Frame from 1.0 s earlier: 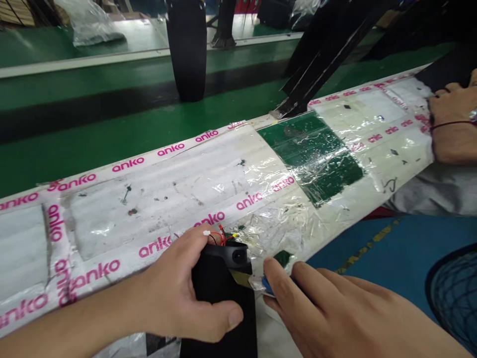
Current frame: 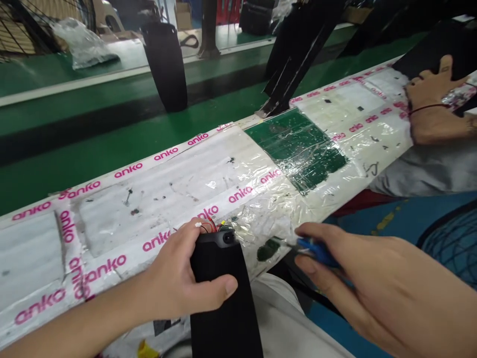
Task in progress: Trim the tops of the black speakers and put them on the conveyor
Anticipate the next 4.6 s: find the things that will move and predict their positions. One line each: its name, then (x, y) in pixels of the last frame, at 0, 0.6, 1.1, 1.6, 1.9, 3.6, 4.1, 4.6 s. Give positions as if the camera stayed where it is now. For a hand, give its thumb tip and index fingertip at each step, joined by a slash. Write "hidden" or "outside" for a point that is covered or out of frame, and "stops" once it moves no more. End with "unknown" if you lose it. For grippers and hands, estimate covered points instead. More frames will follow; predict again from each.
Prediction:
blue utility knife: (307, 246) (259, 254) (256, 255) (344, 221) (270, 261) hidden hidden (282, 248)
black cylindrical speaker: (222, 296) (219, 292) (218, 293) (220, 291) (229, 285) (37, 148) stops
black cylindrical speaker: (166, 66) (166, 66) (166, 66) (166, 66) (166, 66) (121, 41) (194, 250) (220, 282)
left hand: (230, 272)/(217, 239) (228, 287)/(215, 233) (228, 286)/(220, 235) (225, 262)/(204, 240) (216, 289)/(216, 227) (128, 51)/(114, 40) (210, 211)/(183, 176) (250, 290)/(230, 232)
right hand: (306, 253)/(292, 243) (267, 255)/(259, 256) (269, 255)/(258, 254) (305, 224)/(295, 232) (246, 293)/(251, 258) unknown

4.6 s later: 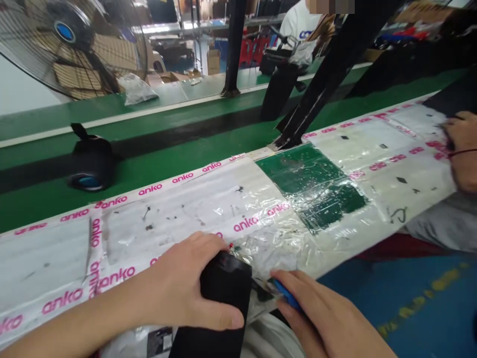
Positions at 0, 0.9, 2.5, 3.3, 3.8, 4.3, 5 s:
blue utility knife: (279, 289) (263, 288) (260, 298) (269, 287) (285, 309) (313, 328) (271, 306)
black cylindrical speaker: (216, 313) (221, 316) (227, 315) (225, 326) (234, 325) (257, 331) (228, 318)
left hand: (242, 327)/(231, 261) (242, 335)/(236, 262) (243, 310)/(235, 272) (247, 301)/(230, 278) (236, 321)/(241, 282) (245, 323)/(238, 275) (235, 308)/(221, 279)
right hand: (290, 302)/(270, 275) (290, 298)/(259, 272) (288, 310)/(264, 281) (283, 287)/(290, 307) (266, 314)/(269, 304) (288, 325)/(293, 304) (250, 304)/(251, 302)

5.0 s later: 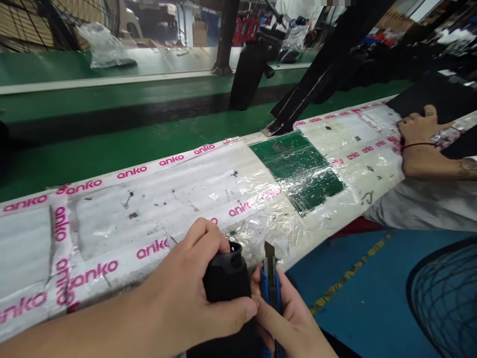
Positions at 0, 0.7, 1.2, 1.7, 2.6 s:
blue utility knife: (271, 286) (264, 277) hidden hidden (277, 299)
left hand: (240, 294)/(224, 266) (244, 314)/(232, 253) (243, 310)/(233, 256) (244, 313)/(235, 267) (251, 294)/(234, 232)
right hand: (253, 288)/(249, 285) (271, 286)/(258, 270) unknown

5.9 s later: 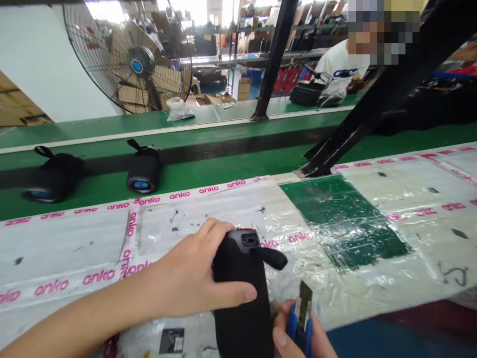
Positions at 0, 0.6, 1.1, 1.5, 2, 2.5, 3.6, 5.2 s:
blue utility knife: hidden hidden hidden (277, 317) (279, 329) (280, 327) (282, 329) hidden
black cylindrical speaker: (242, 296) (260, 292) (230, 339) (232, 326) (235, 324) (234, 325) (237, 324) (238, 322)
left hand: (248, 289)/(236, 239) (248, 263)/(238, 233) (247, 341)/(242, 292) (248, 335)/(245, 285) (255, 333)/(247, 284) (259, 337)/(248, 290) (252, 335)/(246, 288) (254, 333)/(247, 290)

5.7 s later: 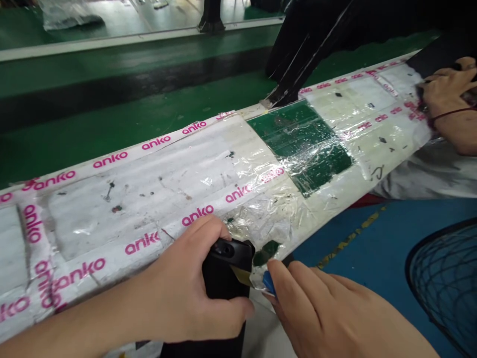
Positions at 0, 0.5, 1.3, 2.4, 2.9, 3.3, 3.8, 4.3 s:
blue utility knife: hidden (267, 265) (266, 268) (263, 266) (271, 278) (272, 275) (274, 271) (278, 268)
black cylindrical speaker: (218, 298) (221, 306) (215, 307) (223, 296) (226, 327) (218, 309) (217, 303) (233, 295)
left hand: (238, 297)/(224, 261) (247, 293)/(228, 261) (239, 295)/(223, 255) (238, 287)/(225, 260) (247, 295)/(231, 267) (237, 290)/(219, 255) (228, 304)/(229, 254) (264, 313)/(235, 260)

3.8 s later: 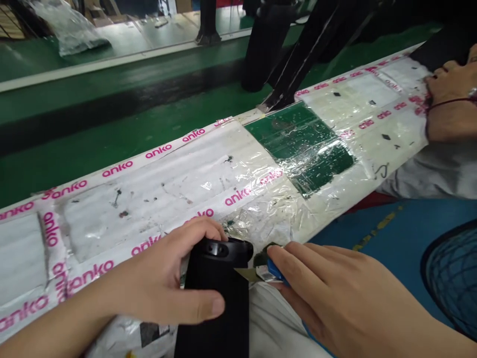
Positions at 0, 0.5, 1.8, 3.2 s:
blue utility knife: (270, 271) (275, 269) (270, 260) (252, 258)
black cylindrical speaker: (215, 301) (231, 294) (234, 306) (217, 287)
left hand: (225, 303)/(227, 255) (259, 312)/(232, 261) (249, 287)/(235, 266) (218, 301)/(225, 257)
right hand: (284, 265)/(268, 266) (296, 265)/(275, 265) (286, 260)/(293, 275) (267, 256)/(254, 259)

